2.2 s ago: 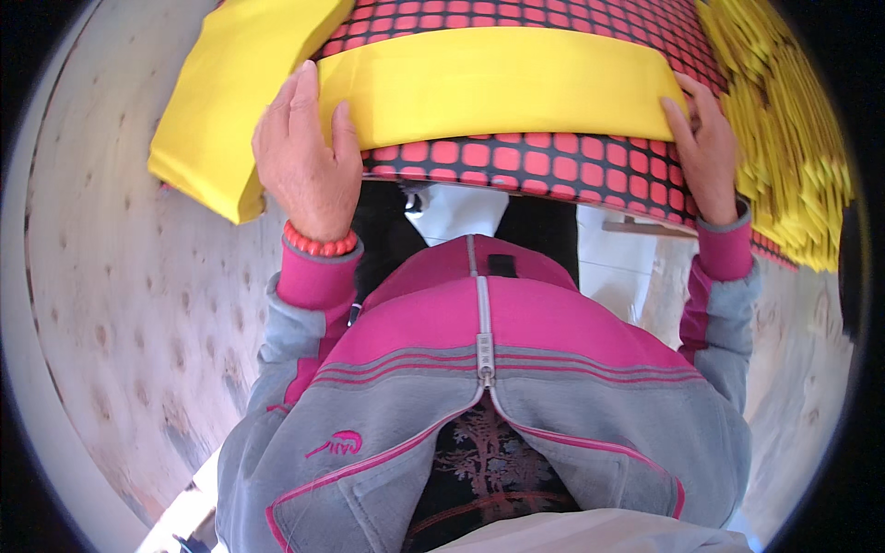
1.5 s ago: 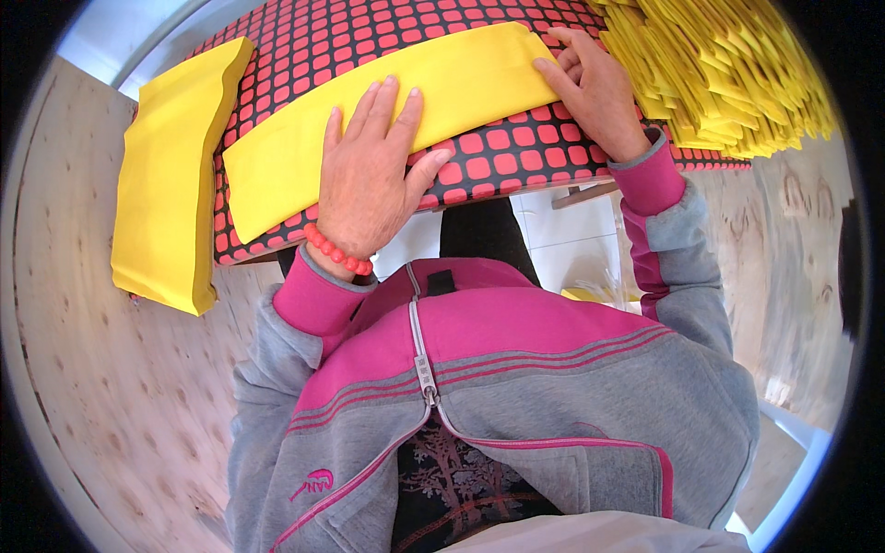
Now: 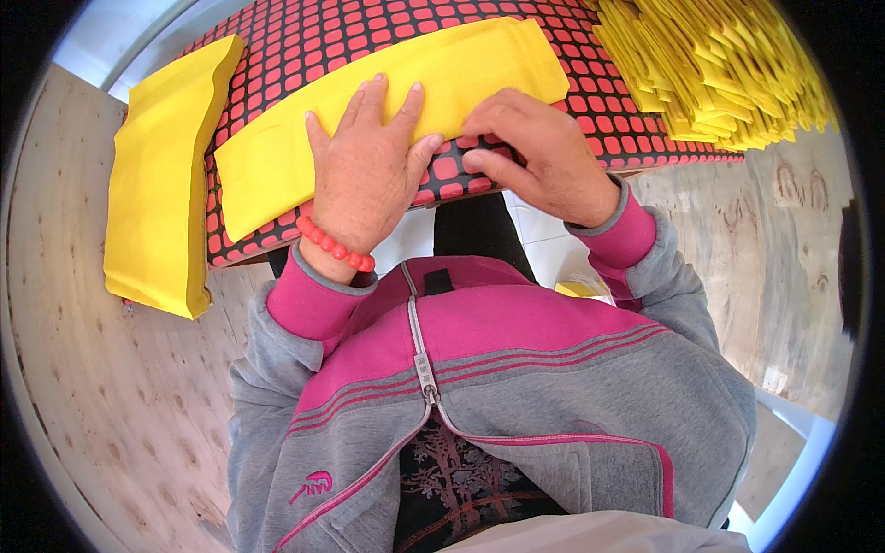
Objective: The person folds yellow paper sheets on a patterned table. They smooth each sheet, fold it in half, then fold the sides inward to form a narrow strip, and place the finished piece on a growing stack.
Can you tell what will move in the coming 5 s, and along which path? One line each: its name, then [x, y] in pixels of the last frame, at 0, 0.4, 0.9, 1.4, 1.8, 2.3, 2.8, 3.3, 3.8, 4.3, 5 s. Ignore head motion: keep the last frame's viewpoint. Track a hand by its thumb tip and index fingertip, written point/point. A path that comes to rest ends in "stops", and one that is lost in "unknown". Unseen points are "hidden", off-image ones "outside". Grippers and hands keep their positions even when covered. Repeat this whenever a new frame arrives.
folded yellow paper strip: [394, 105] [382, 109] [362, 120] [358, 122] [368, 117] [385, 108] [383, 102] [390, 101] [380, 103] [390, 103] [386, 172]
left hand: [428, 141]/[412, 90] [431, 138]/[419, 88] [374, 191]/[345, 180] [316, 225]/[285, 209] [385, 123]/[353, 80] [338, 148]/[296, 103] [370, 114]/[348, 69] [286, 155]/[253, 120] [360, 120]/[332, 77] [278, 174]/[239, 139] [362, 212]/[406, 188]
right hand: [479, 164]/[483, 134] [523, 122]/[519, 92] [424, 86]/[404, 48] [423, 102]/[402, 48] [419, 100]/[398, 45] [508, 63]/[500, 28] [346, 79]/[340, 52] [504, 36]/[501, 15] [380, 85]/[368, 61] [529, 35]/[525, 14] [533, 154]/[536, 128]

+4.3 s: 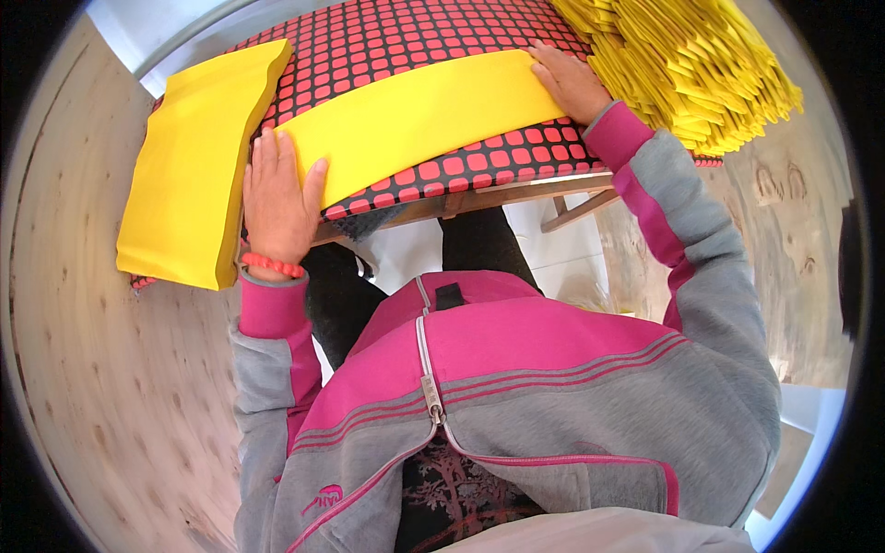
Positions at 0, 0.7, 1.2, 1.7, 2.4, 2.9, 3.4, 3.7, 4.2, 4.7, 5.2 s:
folded yellow paper strip: [422, 115] [423, 167] [453, 211] [421, 49] [410, 74] [397, 95] [406, 93] [401, 95] [403, 102] [394, 114] [389, 116]
left hand: [320, 164]/[287, 129] [403, 196]/[439, 182] [426, 204]/[436, 174] outside [382, 95]/[390, 80] [345, 138]/[311, 98] [406, 174]/[407, 125] [403, 190]/[414, 136] [395, 214]/[411, 152] [371, 273]/[390, 245] [318, 209]/[367, 216]
right hand: [536, 66]/[531, 48] [545, 156]/[546, 137] [433, 102]/[398, 131] unknown

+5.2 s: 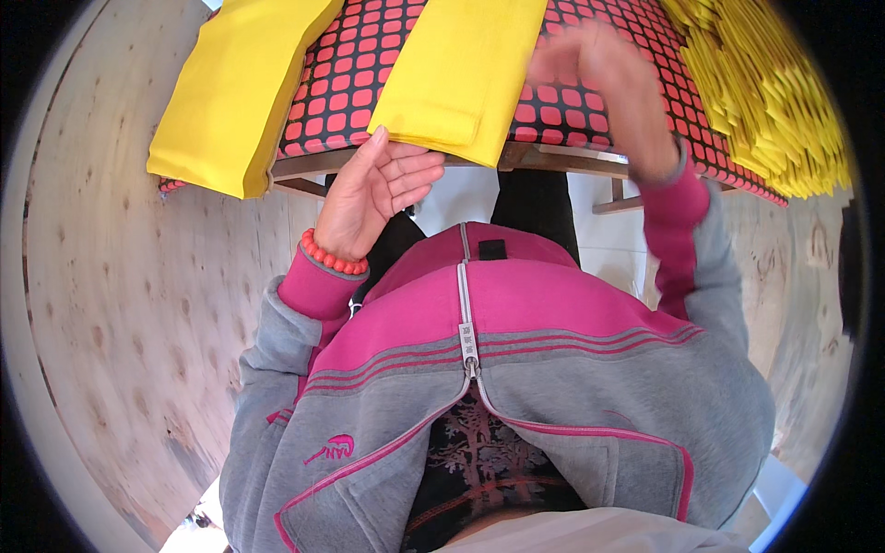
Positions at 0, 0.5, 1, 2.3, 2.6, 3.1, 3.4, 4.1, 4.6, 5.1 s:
folded yellow paper strip: [463, 48] [472, 41] [519, 45] [556, 75] [593, 76] [599, 111] [589, 141] [624, 126] hidden hidden
left hand: [367, 131]/[420, 148] [416, 130]/[447, 147] [506, 156]/[537, 182] [544, 182]/[535, 201] [485, 187]/[485, 202] [556, 167]/[562, 194] [587, 151]/[591, 161] [553, 168]/[570, 187] [473, 175]/[496, 192] [438, 188]/[451, 199]
right hand: [569, 65]/[547, 68] [468, 241]/[456, 230] [515, 166]/[493, 155] [602, 168]/[593, 151] [662, 165]/[652, 148] [650, 228]/[645, 205] [647, 266]/[646, 235] [708, 239]/[708, 205] unknown

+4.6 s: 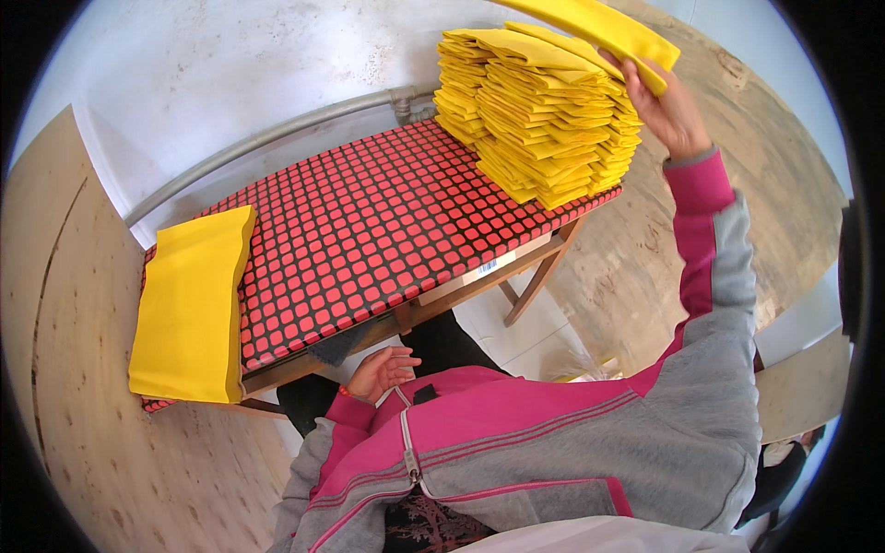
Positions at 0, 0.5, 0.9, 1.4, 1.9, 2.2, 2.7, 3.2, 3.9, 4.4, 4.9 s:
folded yellow paper strip: [588, 19] [543, 35] [513, 39] stops
left hand: [385, 346]/[408, 350] [368, 370]/[382, 375] [369, 372]/[381, 377] [343, 393]/[355, 391] [334, 438]/[344, 431] [331, 445]/[340, 438] [325, 451]/[334, 444] [328, 447]/[336, 440] [324, 455]/[331, 447] stops
right hand: [635, 58]/[613, 51] [588, 36]/[576, 36] [621, 70]/[610, 74] [460, 309]/[466, 310] [350, 361]/[345, 354] [353, 342]/[345, 334] [349, 339]/[352, 332] [339, 338]/[347, 331] [315, 305]/[310, 301] [306, 246]/[306, 238] [299, 243]/[299, 237]

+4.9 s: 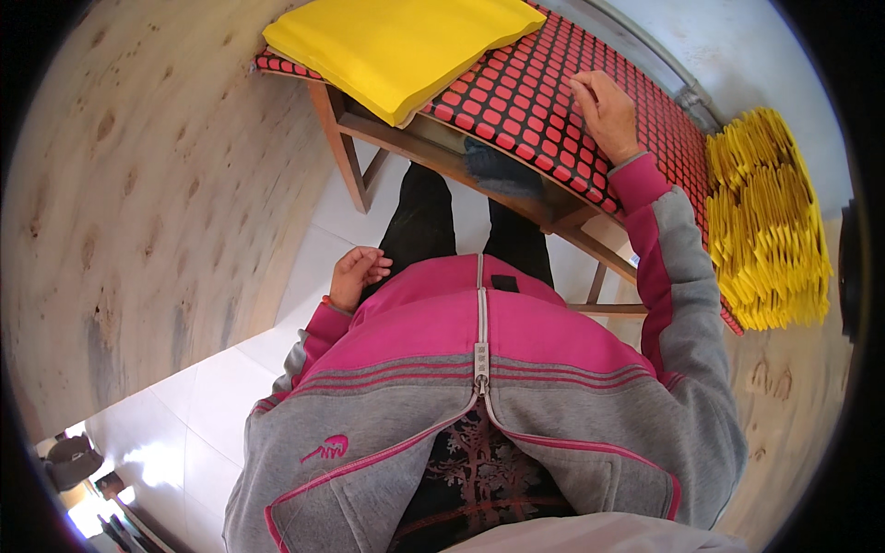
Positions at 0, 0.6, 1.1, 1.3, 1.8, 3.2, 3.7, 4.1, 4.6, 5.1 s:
thin yellow paper sheets: [401, 41] [401, 41] [401, 41] [401, 41] [401, 41] [427, 60] stops
left hand: [371, 252]/[380, 253] [369, 248]/[378, 250] [370, 249]/[379, 251] [377, 242]/[385, 246] [379, 242]/[386, 245] [352, 76]/[369, 67] [344, 87]/[364, 75] [352, 109]/[368, 86] [363, 101]/[364, 93] [357, 82]/[351, 76]
right hand: [574, 84]/[575, 81] [498, 221]/[498, 208] [497, 181]/[501, 174] [497, 183]/[504, 178] [496, 182]/[503, 178] [407, 119]/[392, 103] [402, 99]/[396, 87] [402, 98]/[396, 89] [401, 91]/[397, 82] [407, 91]/[411, 75]

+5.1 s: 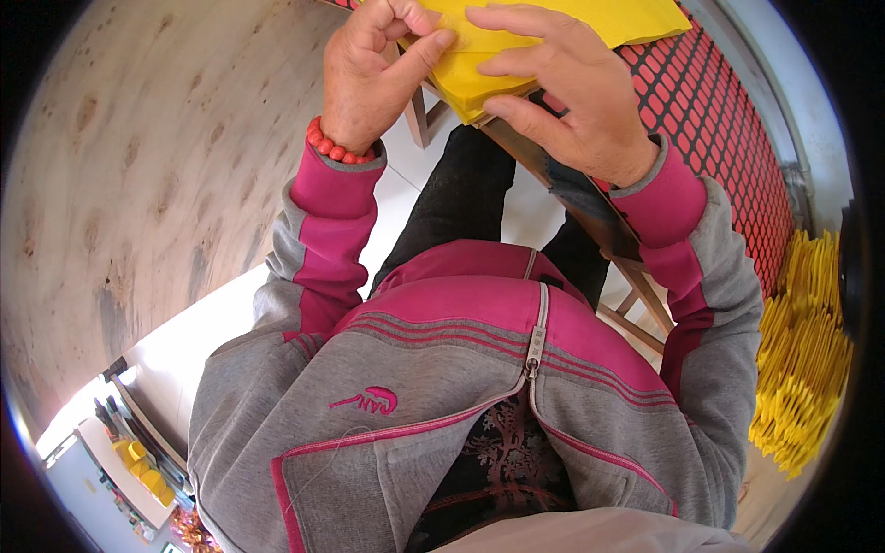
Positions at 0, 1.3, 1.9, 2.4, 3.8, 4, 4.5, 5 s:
thin yellow paper sheets: [532, 14] [531, 12] [524, 15] [524, 15] [527, 14] [512, 23] [496, 33] [519, 18]
left hand: [430, 40]/[424, 30] [424, 64]/[430, 53] [421, 42]/[410, 31] [422, 38]/[402, 28] [428, 70]/[439, 56] [426, 56]/[426, 42] [409, 32]/[408, 21] [415, 41]/[440, 36]
right hand: [498, 85]/[510, 65] [502, 78]/[511, 60] [503, 84]/[511, 54] [506, 70]/[515, 55] [498, 81]/[511, 66] [522, 45]/[540, 21] [573, 210]/[579, 186] [589, 197]/[601, 180]

